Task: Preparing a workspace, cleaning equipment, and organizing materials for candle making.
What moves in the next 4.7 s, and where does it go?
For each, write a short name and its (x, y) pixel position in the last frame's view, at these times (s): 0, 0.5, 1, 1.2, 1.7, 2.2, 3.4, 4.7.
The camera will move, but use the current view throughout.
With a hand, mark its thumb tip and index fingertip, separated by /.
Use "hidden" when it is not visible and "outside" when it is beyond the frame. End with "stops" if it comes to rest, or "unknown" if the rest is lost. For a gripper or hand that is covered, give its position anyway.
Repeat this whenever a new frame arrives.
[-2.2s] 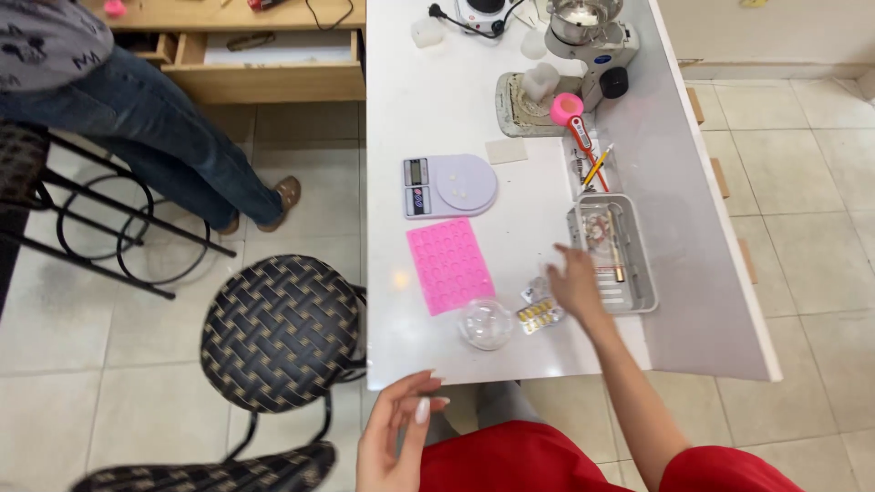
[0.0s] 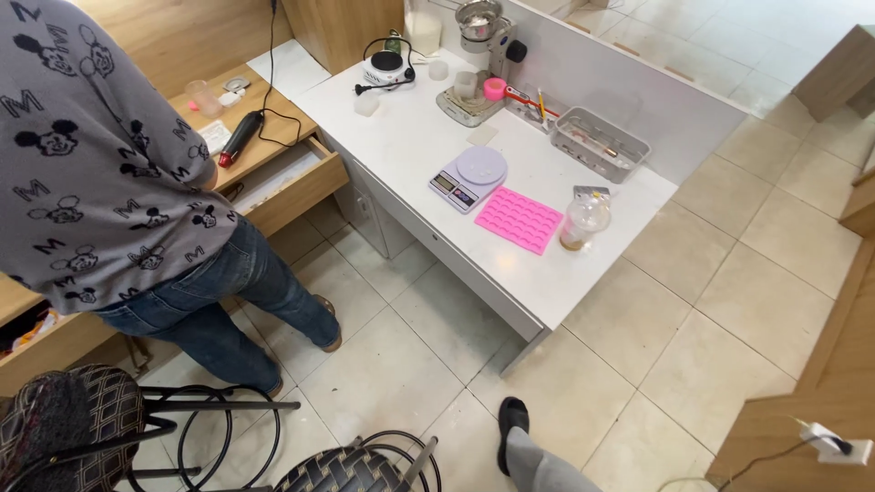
squarish white silicone candle mold: (366, 104) (366, 104) (366, 104) (366, 104) (377, 102) (402, 118) (403, 119) outside
round white silicone candle mold: (437, 70) (437, 70) (437, 70) (437, 70) (437, 70) (437, 70) (427, 71) outside

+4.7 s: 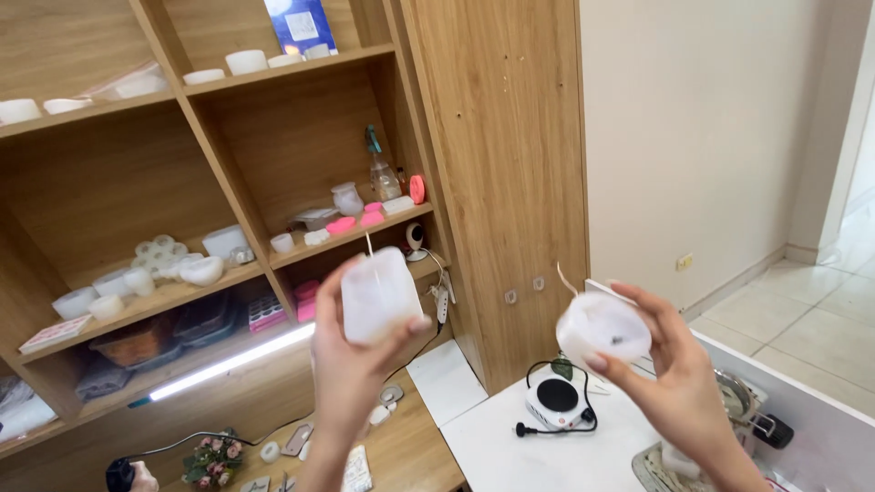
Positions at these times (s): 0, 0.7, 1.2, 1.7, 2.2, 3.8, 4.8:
squarish white silicone candle mold: (380, 294) (370, 38) (403, 35) (403, 39) (393, 44) hidden hidden
round white silicone candle mold: (602, 332) (471, 58) (421, 4) (415, 12) (414, 38) hidden hidden
left hand: (425, 324)/(359, 262) (396, 57)/(353, 16) (419, 38)/(381, 38) (416, 46)/(378, 47) (403, 49)/(363, 33) (410, 251)/(424, 242) (540, 336)/(554, 327)
right hand: (590, 368)/(615, 290) (466, 67)/(489, 35) (417, 1)/outside (412, 10)/(423, 1) (415, 35)/(430, 20) (777, 387)/(763, 401) outside

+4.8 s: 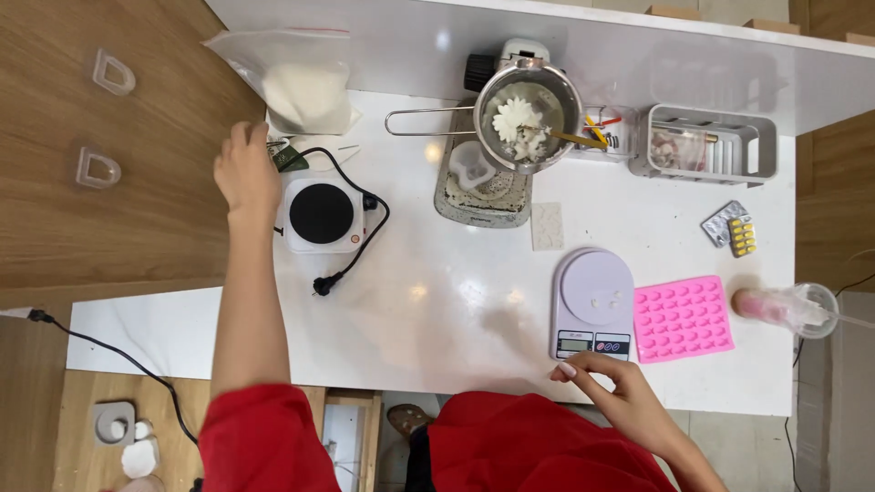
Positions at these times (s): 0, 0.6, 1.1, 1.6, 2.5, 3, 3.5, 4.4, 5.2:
small green packet: (288, 157) (289, 158) (272, 146) (300, 108) (376, 109) (374, 123) stops
white electric hot plate with black cord: (323, 215) (323, 215) (323, 215) (323, 215) (323, 215) (324, 222) (314, 203) (298, 184) (300, 198)
left hand: (260, 158)/(264, 130) (257, 146)/(258, 138) (249, 131)/(241, 130) (258, 83)/(259, 91) (346, 91)/(354, 75) (382, 256)/(306, 237) (360, 229)/(291, 210) (352, 216)/(264, 193) (472, 308)/(407, 307)
right hand: (571, 368)/(554, 383) (576, 367)/(560, 378) (573, 375)/(554, 382) (573, 379)/(555, 386) (579, 378)/(564, 387) (553, 368)/(540, 379) (558, 370)/(544, 377) (559, 372)/(545, 376) (678, 397)/(654, 399)

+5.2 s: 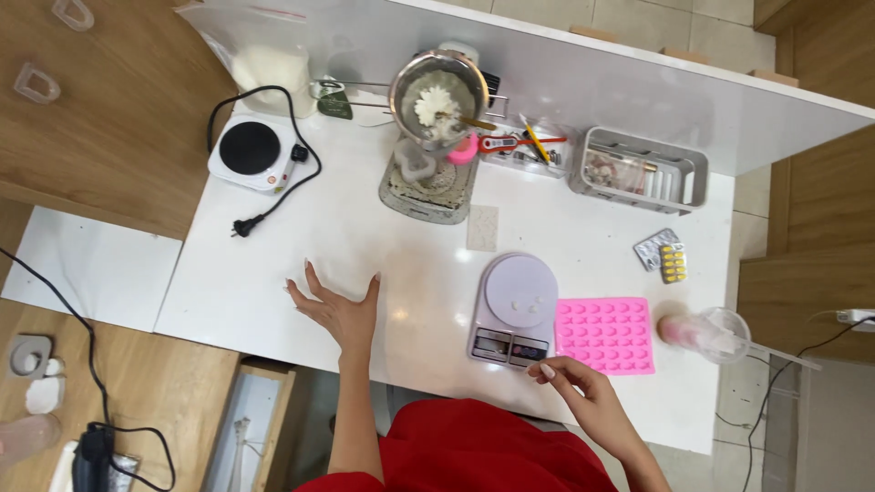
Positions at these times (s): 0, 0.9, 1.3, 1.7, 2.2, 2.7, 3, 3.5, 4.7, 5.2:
small flat translucent mold: (483, 227) (483, 227) (475, 232) (467, 229) (504, 299) (494, 330) (497, 334) (486, 334) (443, 197) (449, 206)
pill blister packs: (663, 256) (663, 256) (663, 256) (663, 256) (663, 256) (644, 254) stops
left hand: (379, 278)/(309, 263) (443, 243)/(429, 233) (463, 251)/(446, 241) (465, 238)/(461, 233) (498, 299)/(490, 284) (487, 336)/(478, 316) (492, 341)/(480, 321) (480, 339)/(468, 321) (409, 238)/(398, 228) (497, 369)/(500, 364)
right hand: (545, 369)/(530, 374) (558, 364)/(548, 358) (489, 233)/(507, 221) (478, 229)/(477, 225) (574, 289)/(573, 275) (646, 264)/(673, 260) (637, 254)/(672, 265) (606, 244)/(616, 232) (449, 219)/(461, 208) (616, 354)/(617, 369)

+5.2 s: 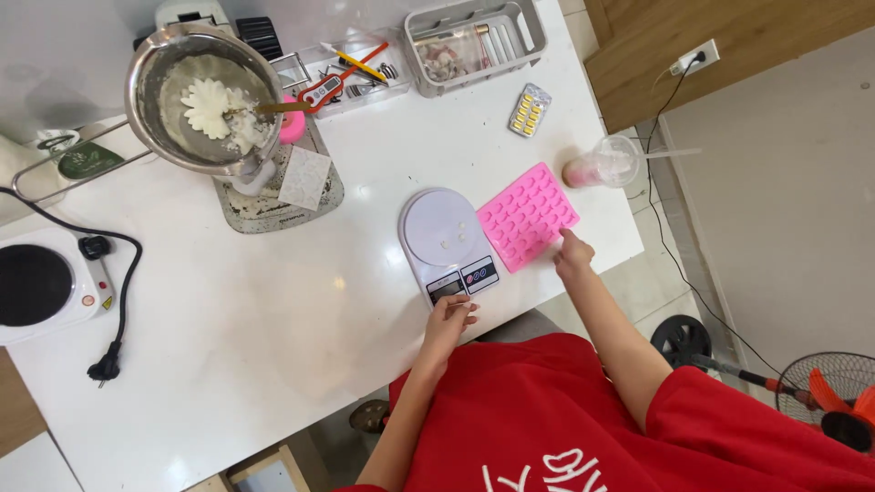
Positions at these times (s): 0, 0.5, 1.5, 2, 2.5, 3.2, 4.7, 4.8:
pink multi-cavity silicone mold: (528, 216) (547, 225) (468, 348) (430, 345) (390, 341) (472, 252) (377, 146) (377, 146)
left hand: (469, 306)/(469, 299) (489, 306)/(482, 299) (511, 473)/(476, 440) unknown
right hand: (558, 223)/(566, 234) (566, 229)/(562, 226) (497, 267)/(473, 262) unknown

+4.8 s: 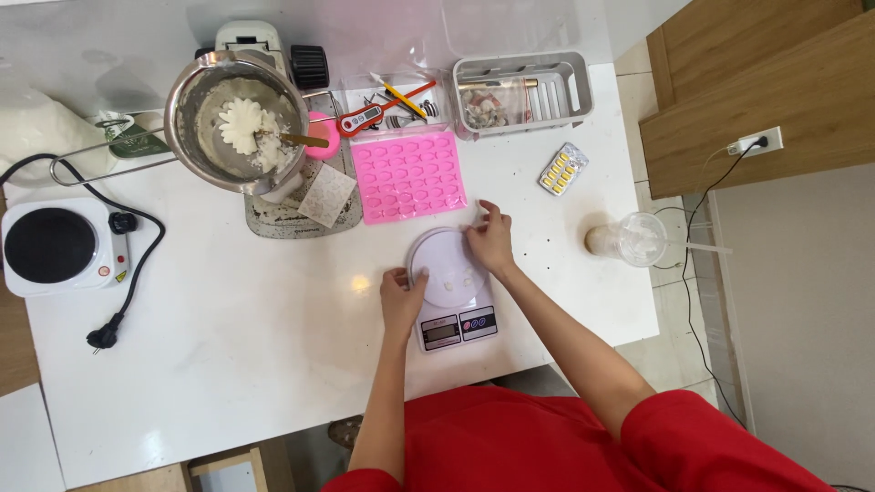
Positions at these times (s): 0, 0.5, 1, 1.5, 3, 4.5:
pill blister packs: (562, 169) (562, 169) (564, 169) (553, 182) (632, 157) (627, 160)
lavender digital kitchen scale: (451, 287) (472, 283) (493, 275) (502, 285) (552, 165) (554, 173)
left hand: (427, 271)/(403, 271) (458, 279)/(412, 277) (522, 316)/(451, 330) (540, 317)/(457, 319) (510, 224)/(485, 154) (562, 293)/(528, 268)
right hand: (468, 230)/(482, 202) (685, 196)/(701, 145) (611, 161)/(583, 154) (581, 185)/(546, 177) (621, 152)/(614, 143) (719, 197)/(724, 169)

